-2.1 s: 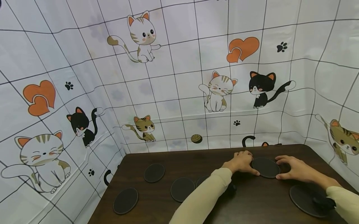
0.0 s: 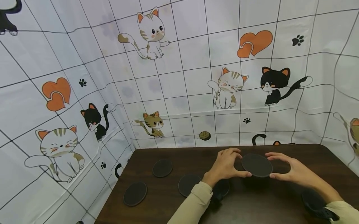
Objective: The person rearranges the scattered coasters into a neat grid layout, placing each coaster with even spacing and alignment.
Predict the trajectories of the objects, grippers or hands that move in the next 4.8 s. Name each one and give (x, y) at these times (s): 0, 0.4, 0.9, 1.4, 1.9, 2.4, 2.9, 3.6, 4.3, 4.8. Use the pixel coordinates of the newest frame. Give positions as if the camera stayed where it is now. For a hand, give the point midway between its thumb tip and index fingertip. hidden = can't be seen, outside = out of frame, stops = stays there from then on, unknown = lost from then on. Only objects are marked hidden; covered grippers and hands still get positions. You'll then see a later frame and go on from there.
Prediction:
round black coaster: (257, 166) (252, 170) (248, 178) (248, 182) (247, 183) (248, 184) (247, 185) (246, 186) stops
left hand: (247, 167) (241, 171) (237, 178) (237, 183) (237, 184) (237, 185) (237, 185) (236, 185) (235, 185) (238, 182)
right hand: (270, 165) (264, 170) (261, 176) (261, 181) (260, 183) (260, 183) (260, 184) (258, 185) (257, 185) (274, 185)

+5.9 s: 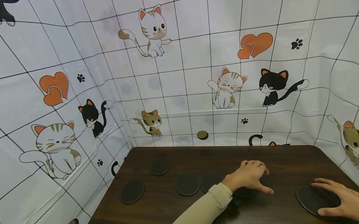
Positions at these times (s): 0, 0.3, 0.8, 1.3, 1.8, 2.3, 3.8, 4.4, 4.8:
round black coaster: (317, 201) (317, 201) (317, 201) (317, 201) (316, 202) (315, 202) (289, 193) (276, 191) (267, 193)
left hand: (272, 184) (283, 185) (292, 189) (296, 194) (299, 196) (301, 197) (274, 190) (262, 190) unknown
right hand: (315, 195) (322, 197) (330, 204) (326, 204) (325, 202) (325, 203) (297, 191) (284, 187) (276, 190)

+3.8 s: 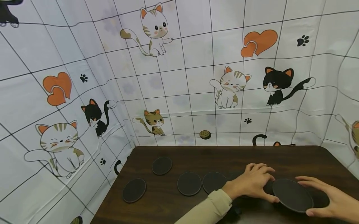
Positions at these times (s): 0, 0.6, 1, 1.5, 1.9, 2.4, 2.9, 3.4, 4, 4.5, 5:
round black coaster: (293, 195) (280, 193) (270, 195) (260, 198) (259, 204) (258, 211) (255, 213) (255, 213) (254, 212) (251, 209) (251, 209)
left hand: (278, 191) (265, 191) unknown
right hand: (302, 193) (288, 189) (279, 192) (268, 194) (268, 199) (268, 209) (265, 217) (264, 218) (264, 214) (264, 203) (261, 198)

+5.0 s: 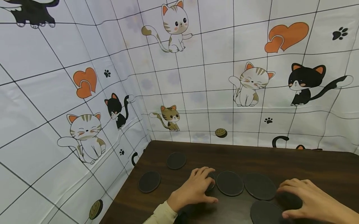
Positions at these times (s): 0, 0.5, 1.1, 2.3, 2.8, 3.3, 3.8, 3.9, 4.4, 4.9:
left hand: (217, 194) (201, 183) (188, 173) (173, 163) (173, 161) (174, 159) (173, 159) (173, 160) (173, 162) (173, 163)
right hand: (280, 202) (267, 192) (237, 175) (204, 163) (196, 159) (193, 157) (187, 158) (187, 158) (186, 160) (185, 161)

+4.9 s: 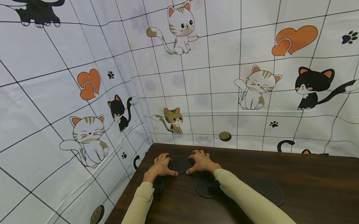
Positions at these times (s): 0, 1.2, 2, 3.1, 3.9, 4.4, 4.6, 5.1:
round black coaster: (180, 164) (187, 162) (195, 162) (225, 164) (236, 169) (242, 177) (244, 182) (241, 190)
left hand: (176, 167) (182, 164) (190, 164) (219, 166) (228, 170) (232, 177) (231, 182) (226, 189)
right hand: (188, 165) (196, 163) (206, 163) (236, 166) (249, 171) (256, 179) (257, 183) (254, 190)

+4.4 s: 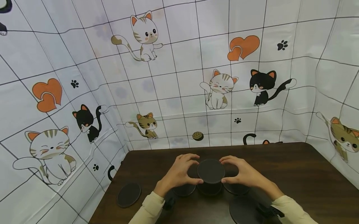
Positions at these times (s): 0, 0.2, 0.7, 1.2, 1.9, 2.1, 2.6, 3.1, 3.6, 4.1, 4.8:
round black coaster: (211, 171) (212, 176) (209, 183) (212, 193) (211, 199) (210, 203) (210, 212) stops
left hand: (202, 173) (202, 178) (197, 184) (198, 194) (198, 200) (197, 203) (198, 211) (197, 211) unknown
right hand: (223, 171) (223, 175) (221, 182) (224, 192) (223, 199) (222, 202) (222, 210) (220, 209) (228, 190) (242, 191) (239, 188)

